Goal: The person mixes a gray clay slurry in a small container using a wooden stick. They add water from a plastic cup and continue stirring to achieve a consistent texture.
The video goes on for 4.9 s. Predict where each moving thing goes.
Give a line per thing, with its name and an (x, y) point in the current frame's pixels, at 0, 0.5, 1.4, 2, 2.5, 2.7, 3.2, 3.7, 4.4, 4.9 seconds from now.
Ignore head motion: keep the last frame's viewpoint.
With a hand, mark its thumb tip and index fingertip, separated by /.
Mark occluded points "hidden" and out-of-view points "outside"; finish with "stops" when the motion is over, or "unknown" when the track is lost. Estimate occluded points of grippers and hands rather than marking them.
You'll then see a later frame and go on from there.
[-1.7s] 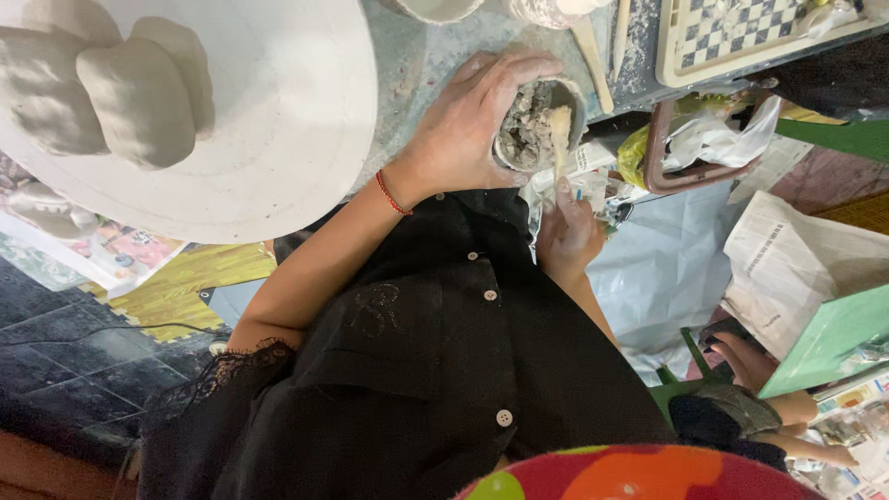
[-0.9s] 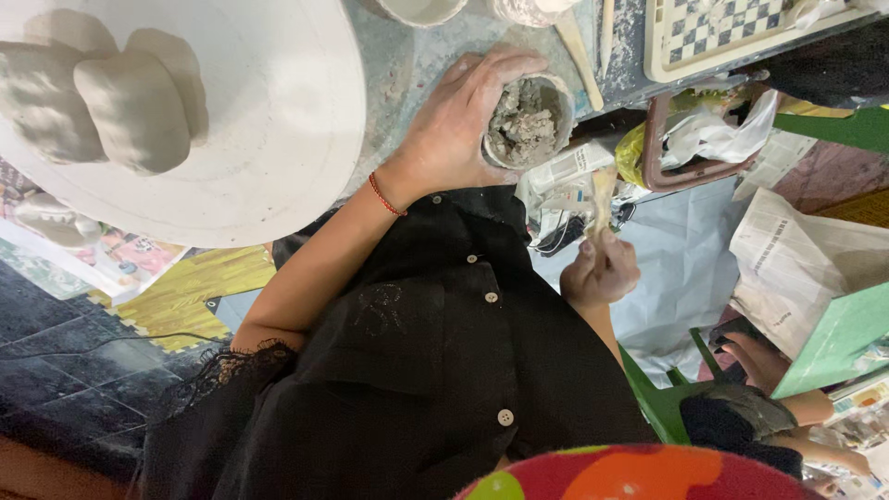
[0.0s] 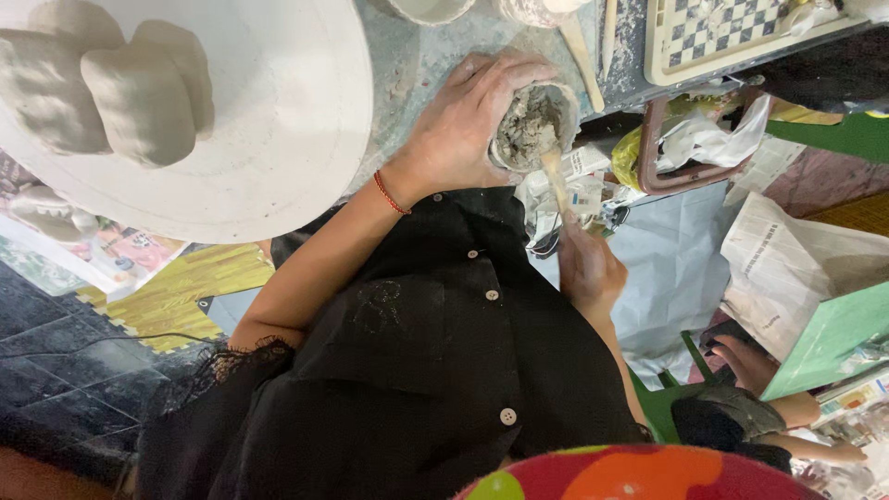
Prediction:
wooden stirring stick: (560, 190) (580, 210) (559, 180) (572, 186) (576, 141) (575, 138) (579, 126) (593, 126) (601, 143) (674, 156)
left hand: (528, 176)/(548, 69) (519, 185)/(547, 77) (523, 187)/(552, 75) (526, 183)/(548, 74) (528, 186)/(551, 77) (533, 185)/(552, 77) (522, 189)/(552, 80) (529, 186)/(552, 75) (521, 185)/(551, 79) (523, 193)/(550, 76)
right hand: (567, 228)/(572, 223) (599, 250)/(607, 233) (560, 202)/(565, 188) (568, 193)/(585, 191) (685, 108)/(658, 102) (748, 91)/(677, 147) (711, 122)/(694, 80) (713, 152)/(675, 137) (721, 195)/(678, 179) (854, 199)/(790, 208)

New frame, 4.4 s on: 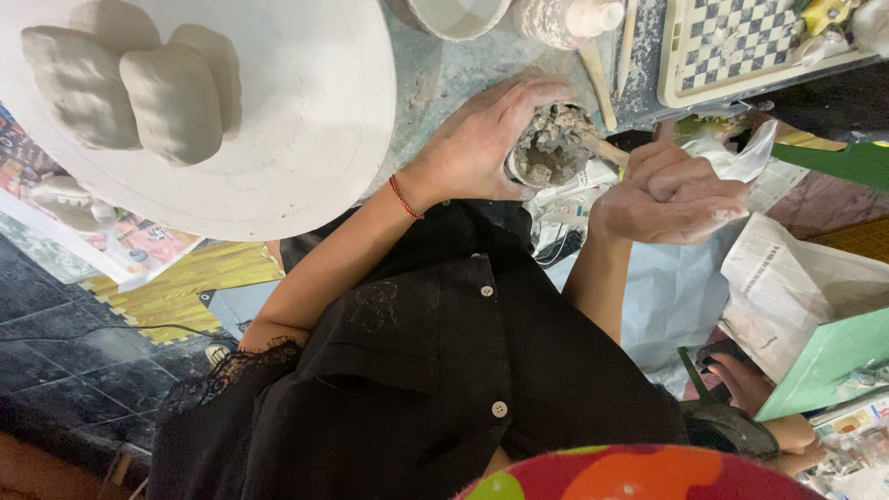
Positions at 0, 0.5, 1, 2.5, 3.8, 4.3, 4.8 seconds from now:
wooden stirring stick: (611, 153) (682, 167) (612, 145) (608, 152) (625, 169) (608, 161) (606, 155)
right hand: (727, 207)/(685, 190) (856, 215)/(794, 222) (759, 128)/(705, 160) (714, 152)/(704, 163) (718, 177)/(704, 201) (739, 168)/(704, 201) (764, 142)/(708, 171)

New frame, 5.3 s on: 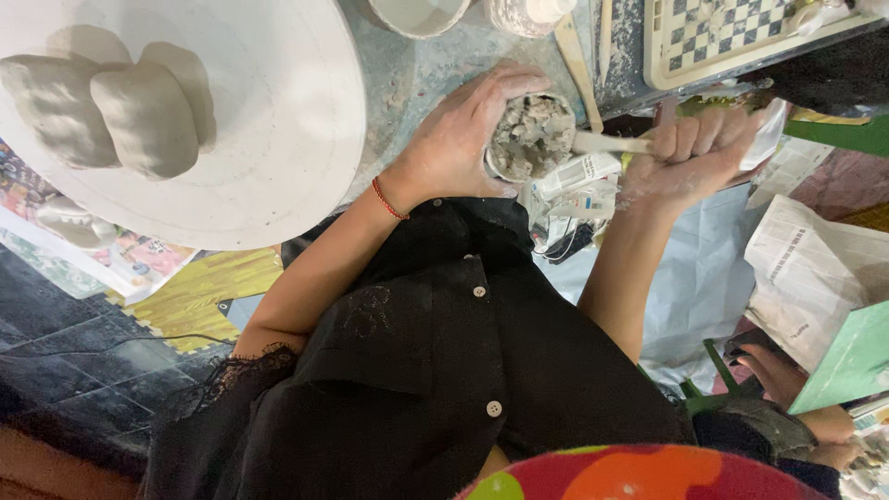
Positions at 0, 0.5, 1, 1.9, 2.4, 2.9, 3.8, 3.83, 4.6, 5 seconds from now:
wooden stirring stick: (622, 144) (660, 164) (621, 144) (579, 157) (590, 167) (604, 171) (585, 155) (577, 155) (646, 181) (578, 152)
right hand: (767, 130)/(722, 159) (809, 193)/(767, 182) (780, 197)/(715, 206) (679, 159)/(674, 175) (692, 180)/(687, 193) (705, 175)/(697, 191) (691, 137)/(666, 177) (688, 135)/(662, 176) (732, 175)/(711, 186) (692, 110)/(680, 114)

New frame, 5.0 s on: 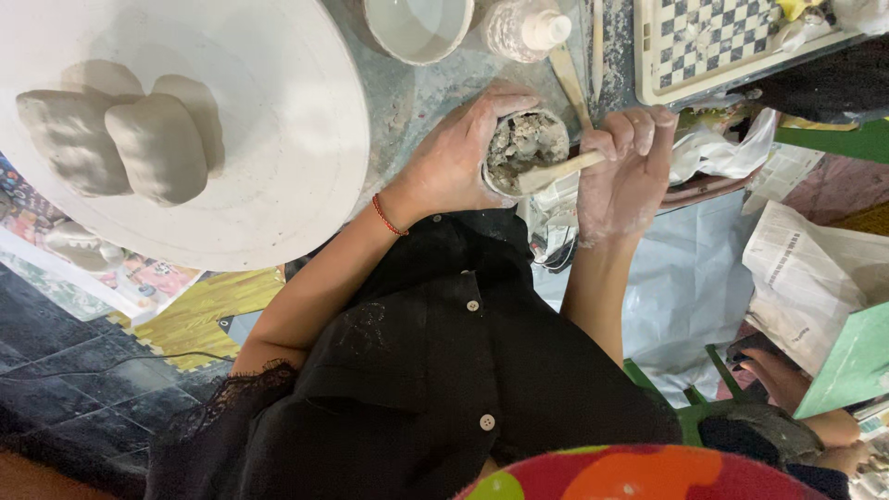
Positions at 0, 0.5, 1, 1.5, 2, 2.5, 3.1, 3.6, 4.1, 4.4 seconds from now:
wooden stirring stick: (569, 167) (584, 164) (587, 148) (602, 156) (654, 183) (579, 161) (606, 168) (625, 200) (561, 173) (543, 167)
left hand: (527, 194)/(529, 99) (522, 201)/(530, 99) (520, 203)/(529, 99) (516, 202)/(528, 102) (516, 202)/(525, 101) (520, 191)/(524, 104) (513, 198)/(517, 105) (516, 209)/(525, 106) stops
right hand: (676, 125)/(665, 130) (677, 108)/(657, 117) (630, 118)/(657, 126) (644, 141)/(673, 134) (704, 175)/(744, 170) (624, 154)/(625, 150) (659, 163)/(671, 157) (700, 199)/(686, 176) (570, 240)/(572, 214) (563, 246)/(544, 239)

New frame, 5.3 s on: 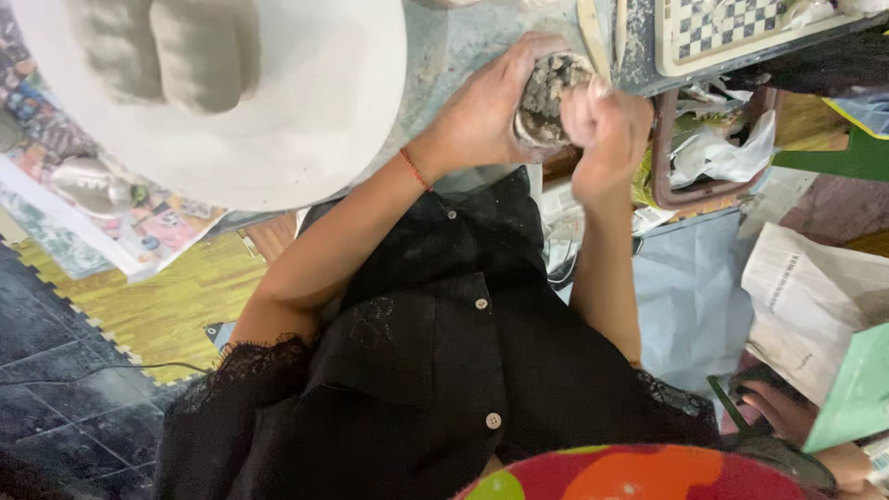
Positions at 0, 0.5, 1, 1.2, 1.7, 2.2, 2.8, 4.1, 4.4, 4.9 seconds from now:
wooden stirring stick: (572, 92) (572, 106) (575, 100) (565, 117) (552, 120) (586, 104) (577, 77) (573, 147) (572, 134) (605, 141)
left hand: (552, 157)/(561, 36) (553, 155)/(559, 46) (551, 156)/(559, 45) (546, 159)/(554, 43) (544, 166)/(547, 49) (551, 161)/(543, 46) (556, 163)/(552, 47) (554, 161)/(544, 60) (551, 166)/(545, 65) (549, 181)/(552, 49)
right hand: (605, 84)/(602, 135) (660, 91)/(636, 143) (695, 127)/(648, 161) (681, 153)/(638, 191) (618, 189)/(581, 211) (640, 181)/(590, 202) (675, 67)/(665, 129) (545, 213)/(557, 229) (569, 189)/(551, 206) (682, 161)/(642, 158)

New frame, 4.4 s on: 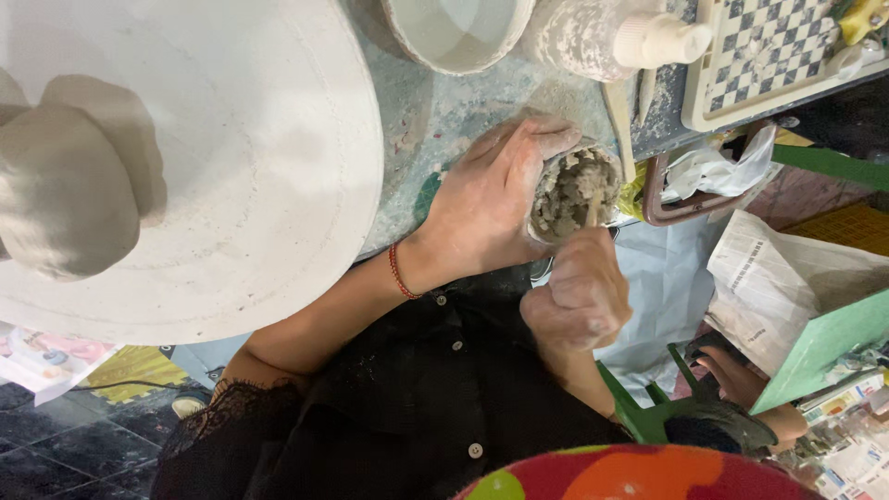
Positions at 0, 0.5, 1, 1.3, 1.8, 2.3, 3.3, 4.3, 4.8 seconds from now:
wooden stirring stick: (593, 215) (633, 226) (639, 235) (636, 214) (646, 169) (611, 158) (611, 225) (596, 214) (636, 229)
left hand: (562, 240)/(568, 136) (559, 255)/(580, 121) (575, 243)/(581, 117) (576, 244)/(575, 112) (552, 247)/(591, 117) (549, 245)/(591, 123) (556, 251)/(586, 126) (564, 242)/(577, 122) (584, 238)/(576, 107)
right hand: (592, 293)/(564, 293) (731, 272)/(677, 252) (654, 263)/(667, 260) (652, 243)/(664, 247) (667, 192)/(692, 193) (648, 183)/(673, 144) (630, 273)/(628, 247) (701, 298)/(635, 305) (814, 355)/(695, 343)

